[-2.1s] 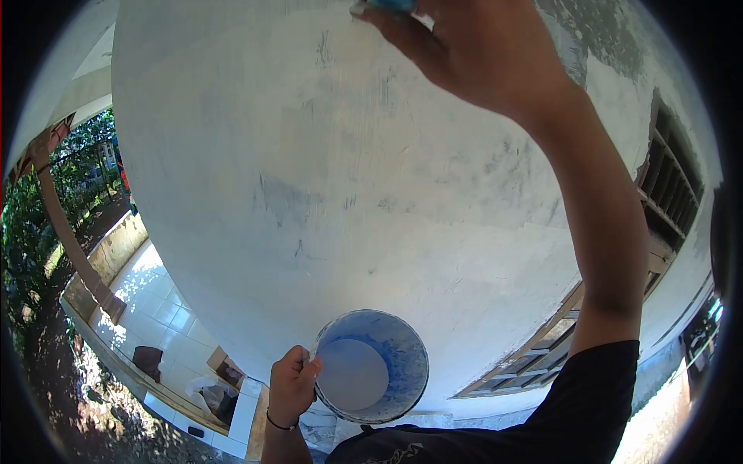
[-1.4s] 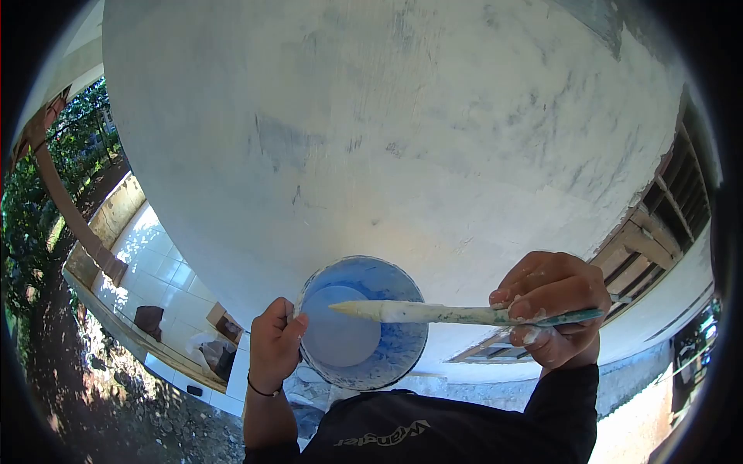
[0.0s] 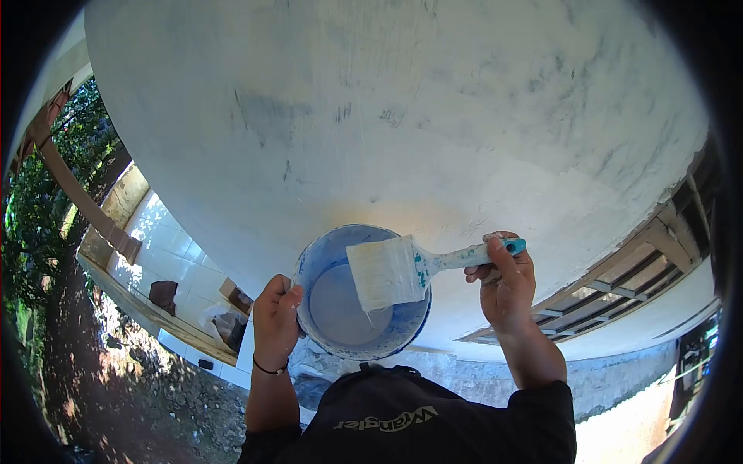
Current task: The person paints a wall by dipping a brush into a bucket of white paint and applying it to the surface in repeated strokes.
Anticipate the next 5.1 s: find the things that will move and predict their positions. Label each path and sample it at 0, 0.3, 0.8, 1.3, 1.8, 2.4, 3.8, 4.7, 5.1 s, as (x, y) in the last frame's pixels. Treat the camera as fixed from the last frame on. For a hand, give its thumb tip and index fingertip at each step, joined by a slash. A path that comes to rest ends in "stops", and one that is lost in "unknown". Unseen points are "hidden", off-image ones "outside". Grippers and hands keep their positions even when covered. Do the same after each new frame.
blue paint bucket: (362, 295) (355, 295) (366, 315) (373, 321) (370, 317) (359, 311) (368, 318) (359, 310) (306, 274)
wide paintbrush with teal handle: (427, 263) (430, 255) (365, 313) (371, 328) (381, 305) (418, 274) (411, 310) (418, 279) (424, 105)
left hand: (295, 286)/(286, 306) (288, 294)/(282, 313) (308, 316)/(299, 330) (321, 320)/(315, 331) (319, 314)/(313, 328) (297, 307)/(293, 325) (315, 318)/(310, 336) (305, 309)/(301, 329) (216, 272)/(232, 295)
right hand: (492, 244)/(485, 238) (499, 248)/(491, 243) (376, 329)/(371, 316) (388, 338)/(381, 324) (399, 311)/(398, 298) (503, 262)/(501, 239) (455, 300)/(456, 292) (469, 276)/(469, 267) (557, 140)/(538, 123)

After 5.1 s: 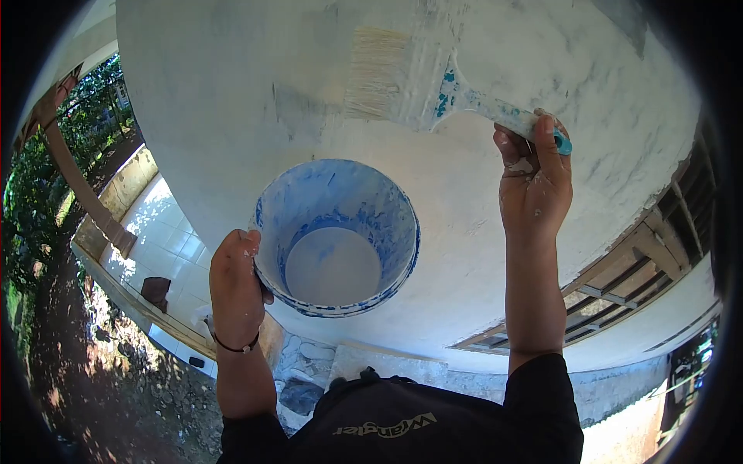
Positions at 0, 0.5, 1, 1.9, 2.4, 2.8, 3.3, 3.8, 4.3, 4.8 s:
blue paint bucket: (336, 239) (330, 275) (320, 299) (337, 316) (334, 297) (323, 309) (312, 317) (295, 322) (302, 329) (313, 335)
wide paintbrush with teal handle: (453, 95) (402, 141) (360, 204) (371, 224) (376, 88) (333, 212) (241, 162) (278, 244) (293, 204) (355, 223)
left hand: (247, 231)/(259, 256) (271, 273)/(271, 295) (270, 301)/(270, 319) (291, 311)/(282, 327) (283, 293)/(276, 309) (278, 302)/(271, 319) (262, 315)/(259, 331) (252, 327)/(252, 340) (259, 329)/(257, 343) (270, 334)/(266, 347)
right hand: (554, 125)/(539, 113) (456, 115)/(458, 107) (352, 254)/(343, 257) (358, 262)/(352, 266) (363, 98)/(362, 77) (322, 253)/(320, 252) (251, 156)/(241, 146) (286, 259)/(276, 251) (281, 260)/(278, 248) (364, 243)/(359, 237)

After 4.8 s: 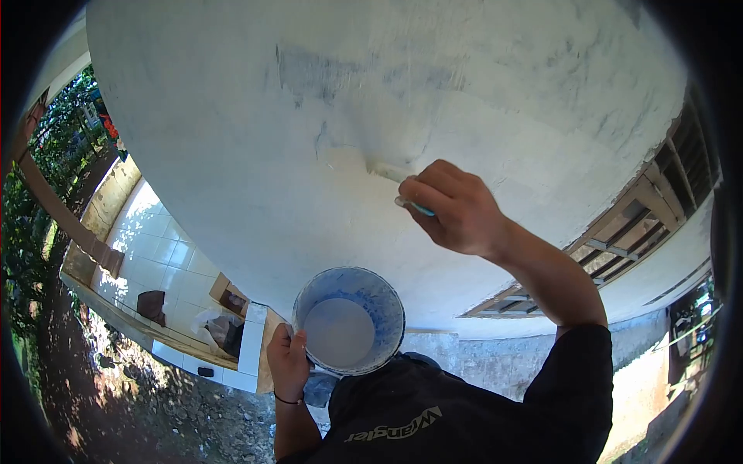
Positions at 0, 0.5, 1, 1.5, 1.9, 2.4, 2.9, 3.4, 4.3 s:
blue paint bucket: (348, 321) (364, 321) (373, 309) (358, 318) (355, 319) (379, 309) (406, 298) (399, 292) (400, 272)
wide paintbrush with teal handle: (401, 182) (402, 239) (472, 123) (418, 247) (409, 325) (391, 322) (409, 313) (447, 265) (451, 266)
left hand: (300, 328)/(297, 345) (313, 322)/(308, 337) (320, 313)/(312, 331) (312, 322)/(306, 336) (308, 329)/(297, 339) (332, 320)/(316, 329) (363, 301)/(349, 310) (352, 288)/(343, 301) (352, 272)/(342, 290)
right hand: (411, 205)/(409, 197) (399, 273)/(394, 278) (464, 166)/(471, 163) (423, 272)/(424, 263) (449, 361)/(450, 350) (409, 341)/(398, 329) (422, 333)/(413, 322) (501, 253)/(487, 252) (471, 257)/(456, 258)

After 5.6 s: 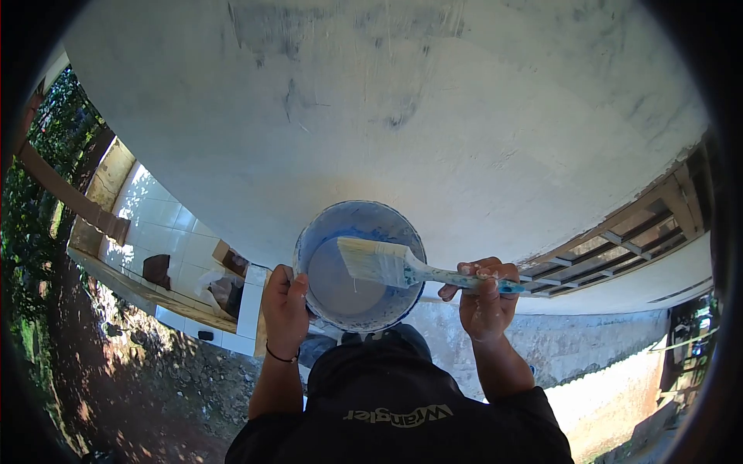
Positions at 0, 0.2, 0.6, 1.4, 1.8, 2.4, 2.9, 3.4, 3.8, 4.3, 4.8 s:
blue paint bucket: (360, 267) (359, 265) (357, 259) (368, 265) (365, 261) (373, 252) (370, 246) (375, 249) (371, 249) (363, 235) (347, 247)
wide paintbrush with teal handle: (420, 271) (418, 267) (407, 264) (418, 273) (421, 258) (437, 258) (440, 245) (436, 248) (433, 245) (492, 164) (524, 43)
left hand: (300, 273)/(297, 291) (298, 270)/(294, 290) (293, 265)/(294, 285) (306, 269)/(302, 289) (301, 266)/(297, 288) (299, 255)/(294, 278) (297, 245)/(293, 268) (302, 251)/(303, 267) (303, 254)/(301, 274) (287, 240)/(286, 265) (273, 262)/(275, 283)
right hand: (482, 280)/(480, 270) (489, 281)/(485, 269) (482, 277)/(479, 267) (460, 285)/(453, 276) (476, 278)/(471, 270) (506, 266)/(503, 255) (517, 251)/(506, 242) (504, 253)/(500, 244) (504, 262)/(502, 249) (570, 213)/(570, 196) (511, 119)/(529, 105)

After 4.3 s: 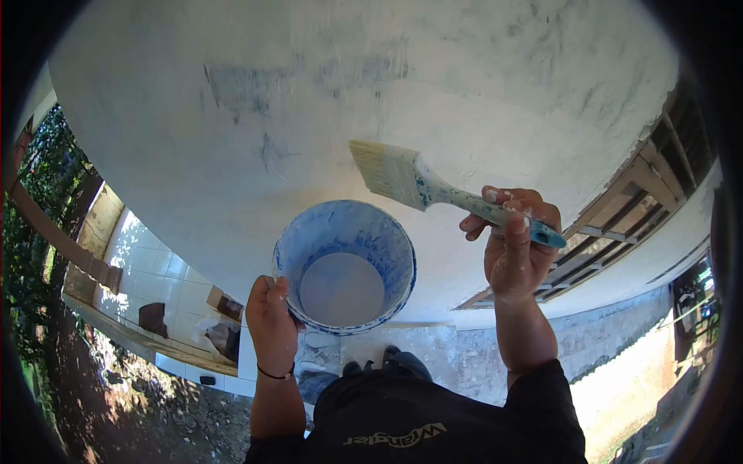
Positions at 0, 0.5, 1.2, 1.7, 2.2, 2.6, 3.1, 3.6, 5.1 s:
blue paint bucket: (345, 267) (333, 280) (331, 316) (339, 326) (373, 310) (357, 318) (360, 306) (352, 314) (370, 306)
wide paintbrush with teal handle: (441, 191) (440, 92) (365, 153) (393, 248) outside (412, 224) outside (428, 218) (435, 159)
left hand: (279, 277)/(281, 300) (269, 298)/(273, 317) (273, 328)/(276, 345) (287, 334)/(285, 351) (314, 315)/(309, 332) (304, 323)/(299, 339) (300, 316)/(298, 333) (297, 321)/(293, 338) (311, 311)/(306, 327)
right hand: (517, 219)/(514, 205) (440, 157)/(445, 146) (368, 174)/(366, 162) (390, 297)/(392, 291) (481, 62)/(505, 40) (403, 270)/(407, 270) outside (420, 267)/(423, 262) (414, 219)/(417, 225)

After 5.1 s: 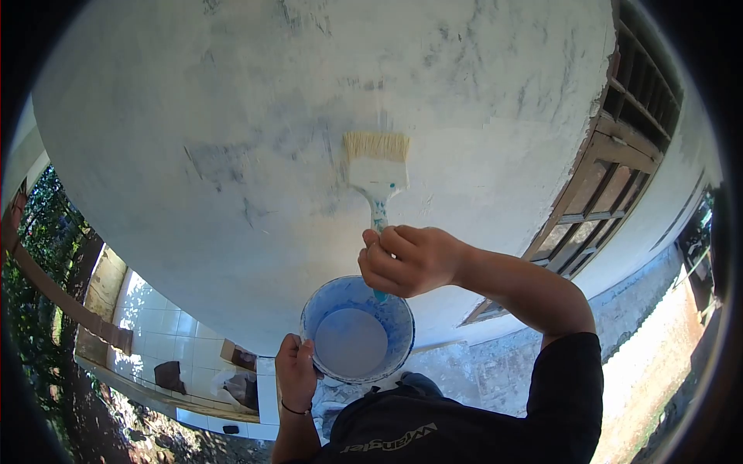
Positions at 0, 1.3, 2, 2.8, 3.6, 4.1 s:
blue paint bucket: (358, 329) (359, 321) (371, 339) stops
wide paintbrush with teal handle: (378, 197) (425, 306) (380, 357) (431, 262) (384, 338) (375, 333)
left hand: (307, 341)/(305, 355) (302, 331)/(298, 347) (320, 351)/(313, 362) (314, 347)/(311, 361) (326, 345)/(322, 360) (326, 348)/(320, 362)
right hand: (371, 249)/(372, 254) (449, 354)/(460, 336) (405, 377)/(388, 367) (506, 239)/(487, 237) (392, 346)/(391, 335) (381, 349)/(377, 343)

